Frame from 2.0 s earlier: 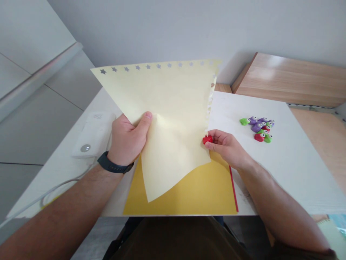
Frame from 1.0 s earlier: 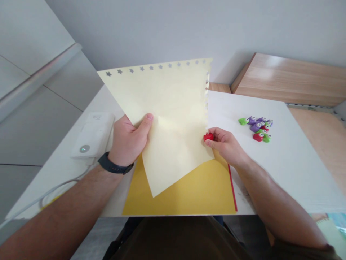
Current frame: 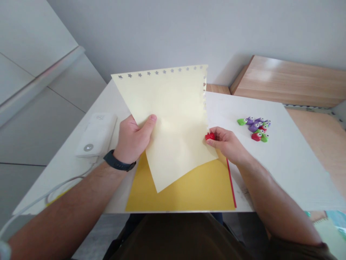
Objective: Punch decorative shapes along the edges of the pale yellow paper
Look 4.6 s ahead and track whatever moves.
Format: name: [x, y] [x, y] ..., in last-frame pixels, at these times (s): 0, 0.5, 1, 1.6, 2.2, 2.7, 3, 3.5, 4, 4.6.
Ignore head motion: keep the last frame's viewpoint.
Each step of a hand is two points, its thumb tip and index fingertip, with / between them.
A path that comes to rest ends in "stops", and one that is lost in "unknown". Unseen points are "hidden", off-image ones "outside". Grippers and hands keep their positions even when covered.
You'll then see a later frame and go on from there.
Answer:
pale yellow paper sheet: [173, 121] [176, 132] [180, 141] stops
red craft punch: [210, 136] [210, 145] [212, 154] [212, 154] [213, 155] [212, 155] [212, 155] [212, 155] [212, 155] hidden
left hand: [157, 117]/[157, 111] [162, 122]/[162, 114] [168, 129]/[170, 122] stops
right hand: [206, 141]/[207, 137] [206, 151]/[207, 145] [209, 158]/[210, 152] [214, 156]/[213, 153] [214, 157]/[213, 154] [215, 155]/[216, 150] [218, 135]/[218, 130] [210, 131]/[211, 128] [215, 130]/[217, 130] [208, 133]/[209, 131]

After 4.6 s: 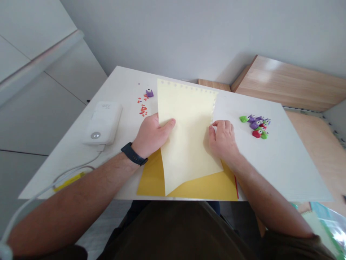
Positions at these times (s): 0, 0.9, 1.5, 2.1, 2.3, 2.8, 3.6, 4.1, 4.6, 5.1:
right hand: [212, 128]/[213, 126] [208, 130]/[211, 127] [214, 127]/[214, 127] [227, 135]/[224, 124] [227, 139]/[221, 127] [226, 143]/[221, 135] [221, 144]/[225, 149] [220, 144]/[223, 149] [221, 141]/[223, 148] [220, 147]/[216, 143]

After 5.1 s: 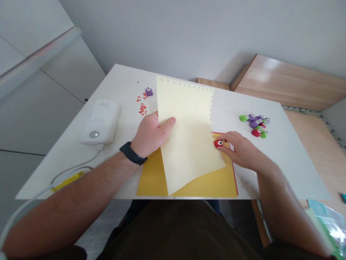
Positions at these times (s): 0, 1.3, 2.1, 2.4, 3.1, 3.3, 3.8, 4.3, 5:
pale yellow paper sheet: [187, 131] [178, 117] [179, 114] [179, 114] [179, 114] [178, 113] [178, 113] [177, 112] [173, 113]
red craft punch: [218, 144] [218, 125] [227, 129] [227, 130] [225, 131] [226, 131] [227, 130] [225, 128] [226, 126]
left hand: [176, 119]/[177, 113] [164, 109]/[162, 102] [163, 105]/[162, 100] [164, 105]/[162, 100] [164, 104]/[162, 100] [164, 105]/[162, 100] [163, 104]/[160, 100] [162, 104]/[159, 99] [159, 103]/[155, 97]
right hand: [220, 146]/[215, 142] [217, 128]/[217, 124] [219, 128]/[216, 127] [219, 130]/[218, 130] [219, 129]/[216, 133] [219, 128]/[217, 132] [219, 127]/[217, 131] [217, 125]/[215, 129] [217, 122]/[217, 126]

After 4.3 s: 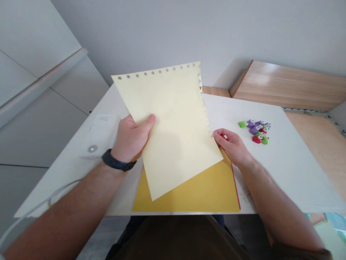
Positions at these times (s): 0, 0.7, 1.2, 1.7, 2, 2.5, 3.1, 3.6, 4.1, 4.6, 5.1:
pale yellow paper sheet: [173, 123] [169, 124] [163, 117] [166, 119] [168, 118] [171, 120] [172, 123] [181, 116] [176, 114] [173, 112] [173, 111]
red craft punch: [223, 136] [225, 134] [212, 116] [217, 122] [218, 134] [221, 139] [218, 141] [226, 136] [221, 134] [221, 129] [218, 130]
left hand: [157, 116]/[156, 111] [155, 115]/[152, 110] [147, 113]/[144, 106] [148, 112]/[146, 106] [152, 113]/[150, 106] [157, 114]/[154, 107] [158, 115]/[156, 109] [167, 123]/[169, 118] [165, 121]/[166, 116] [163, 120]/[162, 113] [163, 120]/[163, 116]
right hand: [214, 134]/[213, 138] [215, 131]/[216, 134] [206, 116]/[204, 118] [208, 119]/[206, 124] [207, 133]/[208, 137] [211, 133]/[210, 138] [213, 131]/[210, 138] [217, 128]/[215, 131] [221, 125]/[214, 130] [224, 123]/[219, 124] [221, 125]/[216, 124]

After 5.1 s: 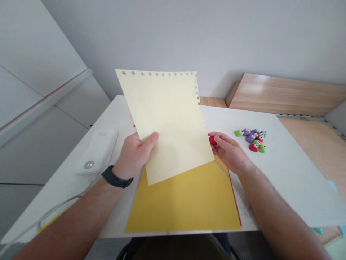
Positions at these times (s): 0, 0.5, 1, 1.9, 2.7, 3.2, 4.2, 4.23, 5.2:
red craft punch: [213, 141] [213, 142] [212, 142] [211, 143] [211, 143] [209, 145] stops
right hand: [216, 137]/[211, 135] [214, 142]/[211, 137] [212, 143]/[209, 138] [211, 143]/[209, 139] [211, 144]/[209, 139] [208, 148]/[207, 141] [206, 149]/[205, 143] stops

